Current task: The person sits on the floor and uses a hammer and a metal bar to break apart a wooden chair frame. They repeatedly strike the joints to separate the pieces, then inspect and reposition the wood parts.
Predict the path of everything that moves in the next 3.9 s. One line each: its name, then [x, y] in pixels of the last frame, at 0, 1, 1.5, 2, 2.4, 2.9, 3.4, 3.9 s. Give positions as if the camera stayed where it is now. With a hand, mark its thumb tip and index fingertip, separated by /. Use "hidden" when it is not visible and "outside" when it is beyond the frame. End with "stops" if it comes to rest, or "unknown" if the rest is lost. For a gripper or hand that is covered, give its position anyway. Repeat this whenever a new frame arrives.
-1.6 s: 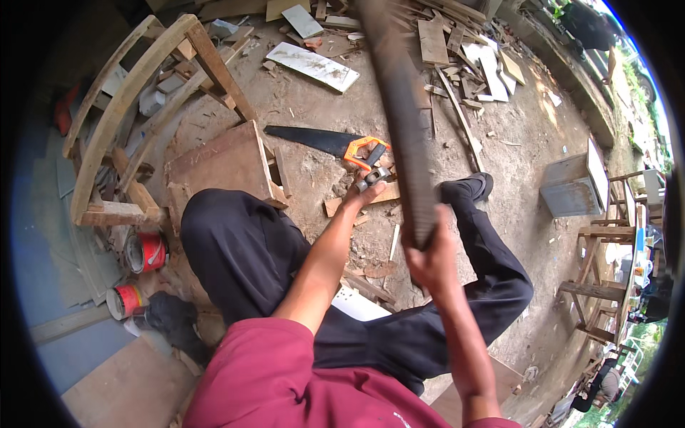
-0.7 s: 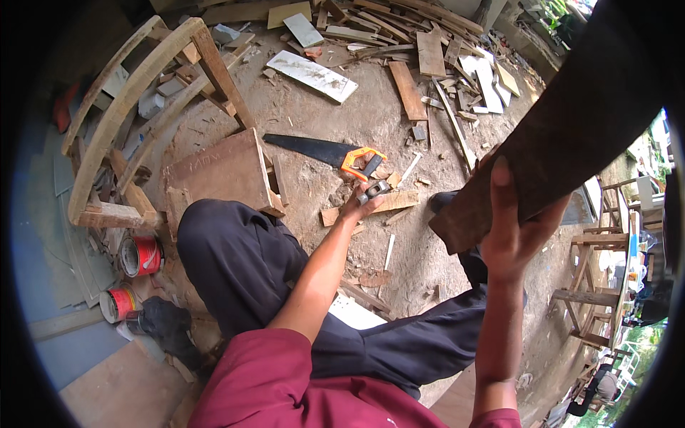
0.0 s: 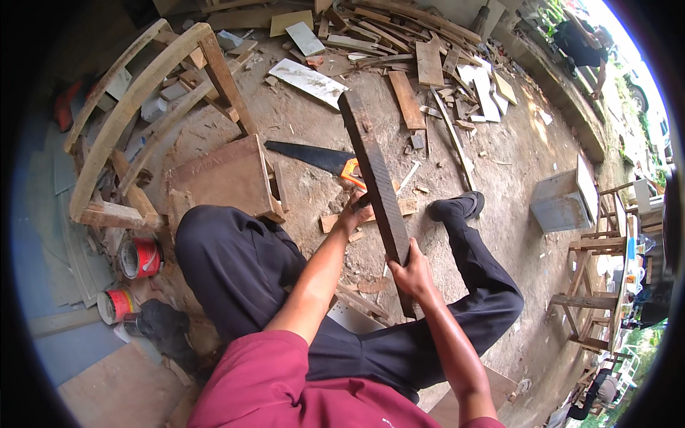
dark wooden beam: [380, 193] [387, 137] [486, 124] [434, 173] [412, 218] [402, 216] stops
claw hammer with wooden handle: [362, 202] [356, 203] [362, 205] [358, 198] [348, 187] [370, 202] [394, 205] [329, 225]
left hand: [372, 206]/[369, 202] [372, 203]/[371, 201] [371, 208]/[364, 208] [374, 200]/[366, 202] [365, 159]/[357, 167] [387, 167]/[374, 177] [366, 161]/[356, 143] [298, 146]/[313, 166]
right hand: [393, 255]/[406, 237] [394, 237]/[407, 218] [442, 183]/[469, 155] [420, 231]/[430, 225] [401, 248]/[413, 246] [390, 226]/[376, 229] [402, 243]/[399, 256] [354, 255]/[351, 256]

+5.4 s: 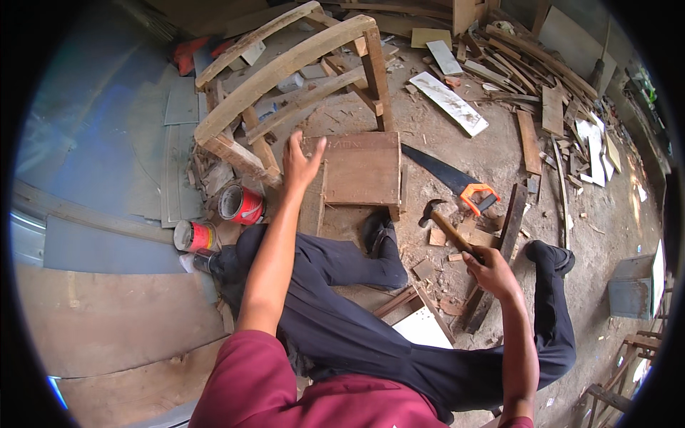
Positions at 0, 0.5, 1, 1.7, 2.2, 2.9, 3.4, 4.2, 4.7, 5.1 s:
claw hammer with wooden handle: [452, 232] [389, 241] [370, 219] [308, 223] [306, 243] [339, 275] [332, 275] [342, 283] [336, 275] [374, 285]
light wooden beam with nails: [309, 198] [320, 179] [309, 187] [243, 200] [223, 214] [236, 176] [221, 181] [234, 184] [226, 185] [282, 184]
left hand: [324, 139]/[304, 133] [326, 112]/[315, 135] [318, 106]/[314, 127] [222, 124]/[241, 134] [206, 151]/[225, 165] [243, 158]/[248, 172] [221, 170]/[229, 177] [234, 170]/[240, 179] [220, 169]/[234, 177] [290, 173]/[282, 180]
right hand: [464, 256]/[467, 259] [414, 259]/[417, 257] [396, 232]/[404, 230] [331, 246]/[344, 234] [319, 272]/[350, 274] [340, 301]/[360, 309] [330, 300]/[347, 306] [342, 302]/[357, 308] [343, 298]/[358, 302] [377, 301]/[387, 303]

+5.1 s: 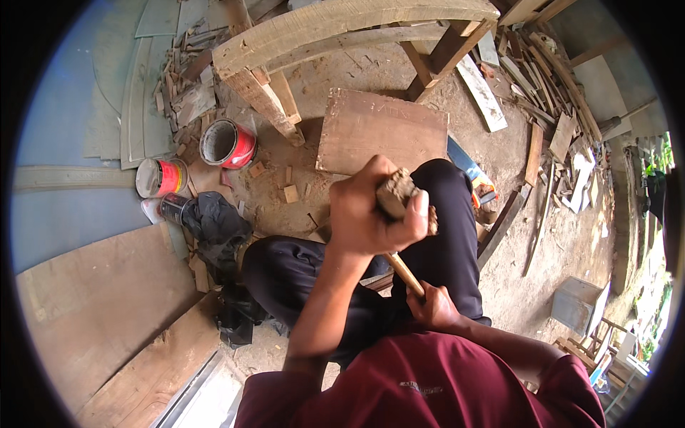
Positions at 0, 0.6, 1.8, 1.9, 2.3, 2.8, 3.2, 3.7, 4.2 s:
claw hammer with wooden handle: [406, 275] [390, 232] [420, 208] [421, 208] [411, 213] [419, 201] [453, 214] [484, 244] [496, 261]
light wooden beam with nails: [405, 203] [371, 144] [364, 151] [367, 151] [360, 154] [373, 157] [472, 250] stops
left hand: [423, 196]/[394, 189] [392, 98]/[376, 120] [355, 189]/[327, 164] [356, 188]/[329, 163] [356, 190]/[333, 162] [361, 186]/[337, 163] [476, 224]/[466, 171] [509, 271]/[515, 237] [512, 282]/[537, 255]
right hand: [409, 293]/[416, 294] [404, 271]/[412, 269] [436, 236]/[433, 250] [438, 235]/[434, 250] [427, 237]/[424, 254] [436, 234]/[435, 253] [426, 241]/[434, 255] [430, 240]/[434, 223] [435, 257]/[419, 229]

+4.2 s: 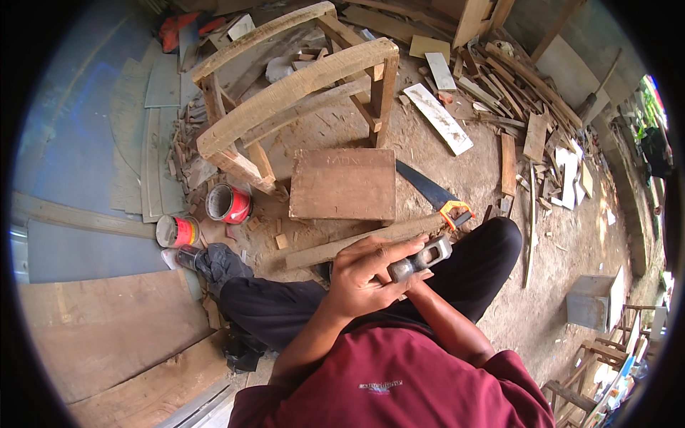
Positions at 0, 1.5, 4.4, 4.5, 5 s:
dark wooden beam: [504, 209] [504, 209] [512, 251] [539, 241] [463, 208]
claw hammer with wooden handle: [417, 262] [362, 243] [381, 198] [401, 201] [392, 194]
left hand: [416, 273]/[420, 241] [303, 214]/[327, 238] [396, 189]/[386, 205] [412, 196]/[399, 209] [404, 187]/[398, 200]
right hand: [373, 270]/[362, 250] [407, 253]/[394, 237] [502, 266]/[508, 270] [524, 258]/[531, 257] [479, 279]/[493, 246]

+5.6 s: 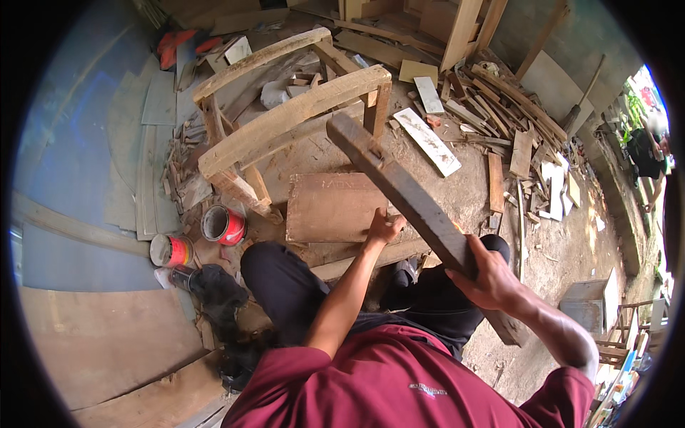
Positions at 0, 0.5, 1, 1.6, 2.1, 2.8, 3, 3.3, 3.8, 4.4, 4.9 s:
dark wooden beam: [426, 214] [439, 212] [516, 244] [500, 294] [475, 304] [501, 347] [503, 329] [534, 290] [477, 267] [484, 267] [507, 241]
claw hammer with wooden handle: [387, 223] [382, 211] [363, 216] [392, 254] [389, 267] [453, 268] [465, 263] [450, 270] [438, 255] [451, 267] [446, 268]
left hand: [401, 211]/[395, 222] [394, 202]/[385, 216] [369, 195]/[364, 215] [404, 231]/[397, 254] [397, 246]/[391, 266] [469, 258]/[461, 269] [479, 261]/[466, 267] [463, 270]/[453, 271] [448, 258]/[449, 256] [462, 270]/[462, 269] [459, 271]/[458, 272]
right hand: [453, 269]/[464, 237] [450, 264]/[463, 238] [506, 297]/[518, 276] [497, 278]/[493, 274] [467, 299]/[464, 294] [501, 341]/[487, 337] [501, 319]/[495, 313] [502, 295]/[517, 289] [461, 300]/[477, 285] [470, 296]/[486, 281] [482, 288]/[499, 273]

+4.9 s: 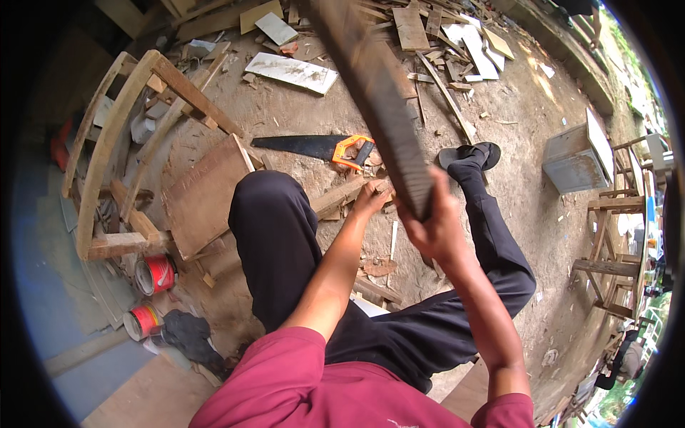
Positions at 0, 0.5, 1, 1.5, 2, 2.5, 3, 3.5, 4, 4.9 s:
dark wooden beam: [387, 123] [412, 109] [424, 183] [419, 215] [374, 175] [412, 195] [414, 209] stops
claw hammer with wooden handle: [377, 192] [386, 191] [368, 181] [345, 206] [339, 187] [286, 196] [300, 203] [355, 237] [428, 215] [431, 167]
left hand: [395, 188]/[395, 189] [392, 189]/[393, 187] [374, 171]/[371, 177] [364, 185]/[362, 185] [373, 167]/[362, 174] [277, 162]/[291, 166] [276, 176]/[296, 175] [380, 234]/[370, 207] [363, 237]/[357, 225] [417, 266]/[416, 231]
right hand: [404, 205]/[421, 173] [411, 196]/[432, 165] [427, 193]/[408, 196] [438, 211]/[412, 210] [377, 209]/[359, 204] [411, 227]/[430, 219] [366, 205]/[364, 223] [367, 213]/[361, 215] [437, 204]/[429, 209] [433, 150]/[437, 151]

